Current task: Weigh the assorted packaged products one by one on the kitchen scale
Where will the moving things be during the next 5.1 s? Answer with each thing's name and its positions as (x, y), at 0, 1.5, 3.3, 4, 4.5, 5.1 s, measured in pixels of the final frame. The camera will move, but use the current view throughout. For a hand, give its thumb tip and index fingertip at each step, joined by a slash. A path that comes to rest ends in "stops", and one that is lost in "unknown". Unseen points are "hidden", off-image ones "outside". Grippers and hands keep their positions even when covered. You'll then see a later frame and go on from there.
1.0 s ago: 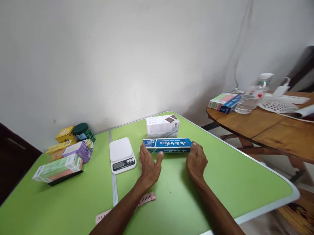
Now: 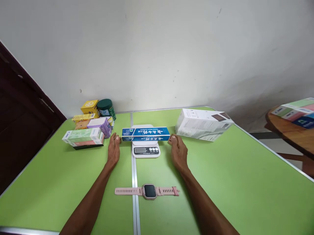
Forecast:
blue toothpaste box: (146, 134) (80, 136) (78, 131) stops
large white box with brown squares: (204, 125) (204, 125) (201, 121) (146, 129) stops
left hand: (117, 137)/(117, 133) (56, 136)/(51, 135) (199, 127)/(179, 113) (136, 138)/(127, 126) (115, 138)/(120, 136) (136, 145)/(127, 131)
right hand: (174, 136)/(169, 136) (98, 140)/(100, 128) (225, 129)/(211, 130) (168, 137)/(165, 126) (170, 138)/(170, 136) (161, 140)/(160, 129)

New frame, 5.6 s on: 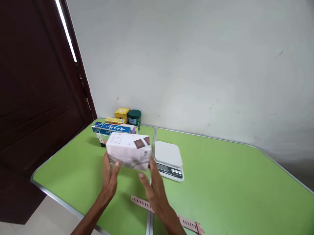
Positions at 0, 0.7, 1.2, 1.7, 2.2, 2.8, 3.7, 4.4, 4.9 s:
large white box with brown squares: (129, 150) (108, 148) (108, 148) (108, 148) (107, 149) (107, 147) (150, 143) (173, 144) (200, 137)
left hand: (116, 161)/(110, 148) (103, 158)/(89, 150) (97, 158)/(83, 151) (98, 160)/(85, 151) (97, 153)/(97, 147) (99, 149)/(95, 144) (146, 157)/(133, 140) (159, 152)/(148, 137) (184, 143)/(182, 128)
right hand: (140, 174)/(150, 153) (141, 170)/(143, 158) (186, 183)/(187, 183) (134, 168)/(137, 158) (112, 160)/(126, 150) (114, 160)/(128, 148) (157, 155)/(170, 144) (190, 154)/(193, 146) (204, 148)/(207, 140)

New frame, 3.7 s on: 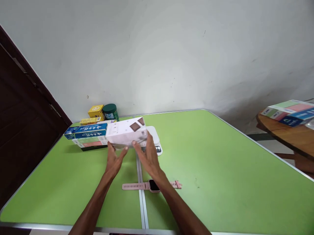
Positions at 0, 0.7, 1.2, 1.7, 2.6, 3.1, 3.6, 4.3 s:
blue toothpaste box: (87, 131) (87, 131) (87, 131) (87, 131) (87, 131) (90, 132) (122, 124) (146, 132)
large white box with brown squares: (127, 133) (147, 127) (165, 115) (180, 108) (176, 107) stops
left hand: (126, 146)/(112, 135) (138, 138)/(127, 127) (156, 123)/(152, 111) (173, 117)/(166, 109) (126, 138)/(117, 126) (70, 133)/(69, 133) (105, 132)/(99, 125) (130, 140)/(123, 134)
right hand: (134, 141)/(144, 128) (161, 131)/(164, 123) (171, 122)/(172, 115) (177, 121)/(186, 115) (171, 122)/(173, 121) unknown

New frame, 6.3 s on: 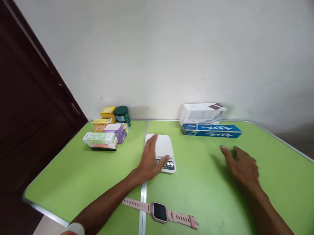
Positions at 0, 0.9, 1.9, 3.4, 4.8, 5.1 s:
light green toothpaste box: (100, 138) (98, 138) (156, 147) (213, 125) (206, 126) (206, 126)
left hand: (166, 155)/(156, 135) (88, 141)/(87, 139) (140, 159)/(134, 144) (205, 134)/(190, 122) (92, 143)/(90, 142) (92, 146)/(89, 141)
right hand: (221, 146)/(227, 146) (103, 148)/(114, 135) (174, 154)/(178, 146) (237, 126)/(236, 125) (104, 152)/(115, 138) (105, 153)/(119, 138)

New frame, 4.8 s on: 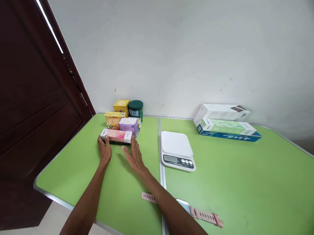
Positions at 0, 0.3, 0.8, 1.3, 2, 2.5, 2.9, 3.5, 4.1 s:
pink toothpaste box: (116, 136) (121, 135) (179, 139) (178, 143) (199, 138) (239, 119) (233, 120) stops
black toothpaste box: (118, 143) (118, 143) (118, 143) (118, 143) (118, 143) (118, 143) (118, 143) (118, 139) (131, 146)
left hand: (106, 136)/(102, 134) (110, 139)/(103, 133) (162, 152)/(153, 139) (154, 146)/(147, 138) (183, 152)/(171, 136) (234, 127)/(214, 116) (219, 141)/(202, 124) (109, 136)/(100, 134) (124, 146)/(119, 139)
right hand: (121, 146)/(131, 132) (126, 147)/(138, 132) (196, 150)/(201, 138) (228, 152)/(209, 148) (237, 153)/(227, 141) (276, 119)/(266, 120) (256, 133)/(256, 129) (128, 150)/(132, 136) (139, 152)/(139, 144)

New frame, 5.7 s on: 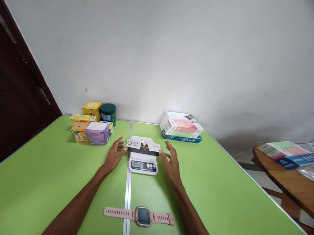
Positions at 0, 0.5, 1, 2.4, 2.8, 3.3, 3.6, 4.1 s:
black toothpaste box: (143, 148) (141, 145) (179, 126) (183, 123) stops
purple and white pack: (98, 133) (98, 133) (98, 133) (99, 133) (103, 137) (143, 148) stops
left hand: (125, 147)/(123, 138) (130, 150)/(128, 139) (168, 129)/(166, 121) (94, 138)/(87, 134) (97, 141)/(96, 137) (131, 165)/(130, 146) (124, 156)/(121, 142) (121, 153)/(117, 143)
right hand: (160, 151)/(164, 141) (148, 152)/(144, 143) (186, 131)/(183, 123) (100, 138)/(109, 125) unknown

